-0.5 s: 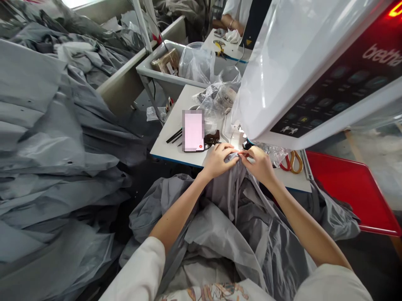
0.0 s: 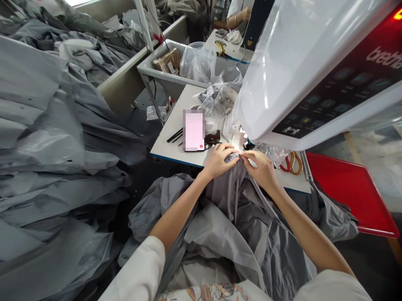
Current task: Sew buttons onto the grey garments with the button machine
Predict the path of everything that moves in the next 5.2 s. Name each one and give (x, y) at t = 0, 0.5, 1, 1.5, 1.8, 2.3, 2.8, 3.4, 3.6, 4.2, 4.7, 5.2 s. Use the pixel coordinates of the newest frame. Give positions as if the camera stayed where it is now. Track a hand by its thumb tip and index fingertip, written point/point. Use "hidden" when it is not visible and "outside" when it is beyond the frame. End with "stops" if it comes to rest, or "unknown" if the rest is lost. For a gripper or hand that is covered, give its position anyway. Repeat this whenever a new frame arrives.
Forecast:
grey garment: (232, 213) (232, 213) (232, 215) (225, 215) (225, 217) (228, 217) (232, 220) (229, 217) (230, 216) (233, 224) (239, 229) (230, 230)
left hand: (237, 159)/(238, 153) (237, 159)/(239, 152) (238, 159)/(238, 153) (238, 159)/(238, 153) (237, 160)/(238, 153) (238, 158)/(235, 149) (232, 143)/(228, 151) (226, 150)/(219, 153) (225, 151)/(220, 151) (241, 170)/(235, 173) (234, 182)/(240, 183) (220, 215)/(214, 224)
right hand: (244, 158)/(240, 156) (241, 155)/(240, 155) (246, 154)/(246, 152) (244, 155)/(244, 155) (244, 155)/(244, 156) (245, 160)/(247, 159) (259, 161)/(253, 162) (246, 151)/(243, 153) (247, 155)/(244, 156) (301, 127)/(296, 123) (281, 133)/(280, 132) (290, 123)/(286, 127)

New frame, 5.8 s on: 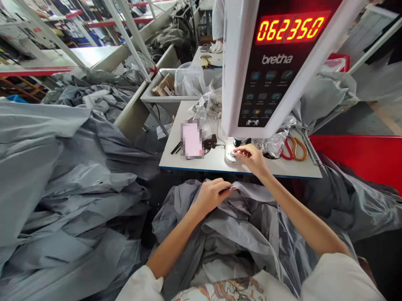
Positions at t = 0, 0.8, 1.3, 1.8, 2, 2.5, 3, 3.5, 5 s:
grey garment: (234, 222) (236, 222) (238, 222) (238, 224) (239, 224) (240, 224) (239, 222) (235, 222) (233, 206)
left hand: (233, 188)/(232, 188) (242, 192)/(240, 194) (229, 198)/(228, 202) (228, 199)/(228, 203) (228, 199)/(228, 203) (228, 199)/(228, 203) (228, 199)/(228, 203) (230, 185)/(230, 191) (232, 150)/(231, 146)
right hand: (236, 153)/(234, 151) (280, 155)/(277, 152) (273, 119)/(276, 120) unknown

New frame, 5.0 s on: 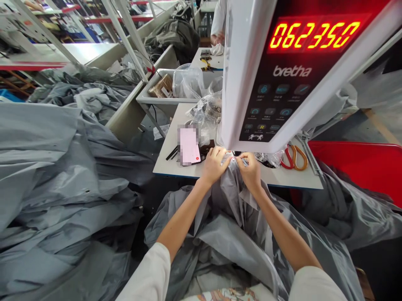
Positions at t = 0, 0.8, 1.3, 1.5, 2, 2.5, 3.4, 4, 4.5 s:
right hand: (238, 157)/(239, 159) (268, 160)/(267, 156) (272, 158)/(269, 157) (276, 156)/(269, 155) (274, 153)/(269, 153) (287, 155)/(287, 152) (233, 160)/(234, 159) (233, 162)/(233, 161) (249, 154)/(247, 155)

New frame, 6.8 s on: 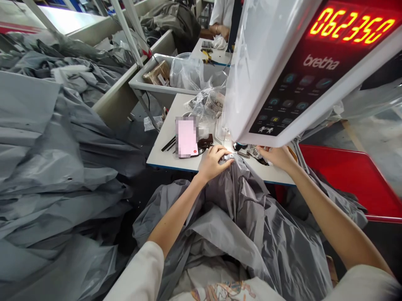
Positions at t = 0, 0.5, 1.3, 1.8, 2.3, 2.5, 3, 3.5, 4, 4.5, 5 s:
grey garment: (229, 217) (230, 215) (228, 214) (229, 214) (227, 214) (227, 215) (228, 216) (228, 219) (229, 217) (232, 220) (246, 239)
left hand: (231, 160)/(230, 155) (232, 161)/(231, 155) (231, 161)/(231, 154) (231, 160)/(231, 154) (232, 160)/(231, 154) (232, 161)/(231, 154) (231, 160)/(231, 154) (230, 161)/(230, 155) (229, 162)/(229, 152) (219, 160)/(219, 163) (215, 209)/(216, 215)
right hand: (259, 148)/(260, 151) (236, 154)/(238, 157) (233, 154)/(235, 156) (232, 156)/(233, 156) (239, 156)/(239, 155) (238, 156)/(238, 160) (239, 155)/(239, 157) (240, 155)/(238, 157) (242, 154)/(240, 157) (241, 158)/(240, 157) (263, 214)/(266, 218)

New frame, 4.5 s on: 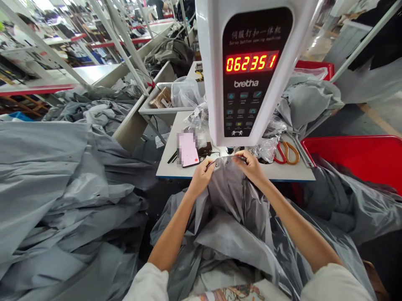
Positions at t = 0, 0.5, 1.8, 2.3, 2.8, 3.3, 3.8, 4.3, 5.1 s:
grey garment: (232, 219) (244, 235) (247, 236) (238, 234) (231, 231) (226, 235) (232, 227) (236, 235) (249, 278)
left hand: (215, 164)/(216, 167) (214, 209)/(215, 214) (257, 261)/(262, 269) (203, 252)/(199, 238) (213, 271)/(212, 267) (207, 275)/(202, 249) (205, 255)/(198, 230) (203, 245)/(209, 241) (195, 206)/(188, 197)
right hand: (234, 160)/(235, 159) (261, 211)/(263, 214) (223, 252)/(217, 231) (249, 209)/(246, 208) (249, 221)/(243, 213) (251, 224)/(238, 211) (287, 209)/(279, 197) (293, 217)/(287, 208) unknown

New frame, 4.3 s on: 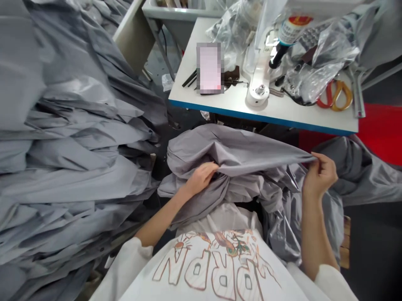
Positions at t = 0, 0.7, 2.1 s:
grey garment: (248, 169) (253, 200) (234, 207)
left hand: (215, 170)/(220, 170) (211, 135)/(204, 127) (176, 180)/(171, 166)

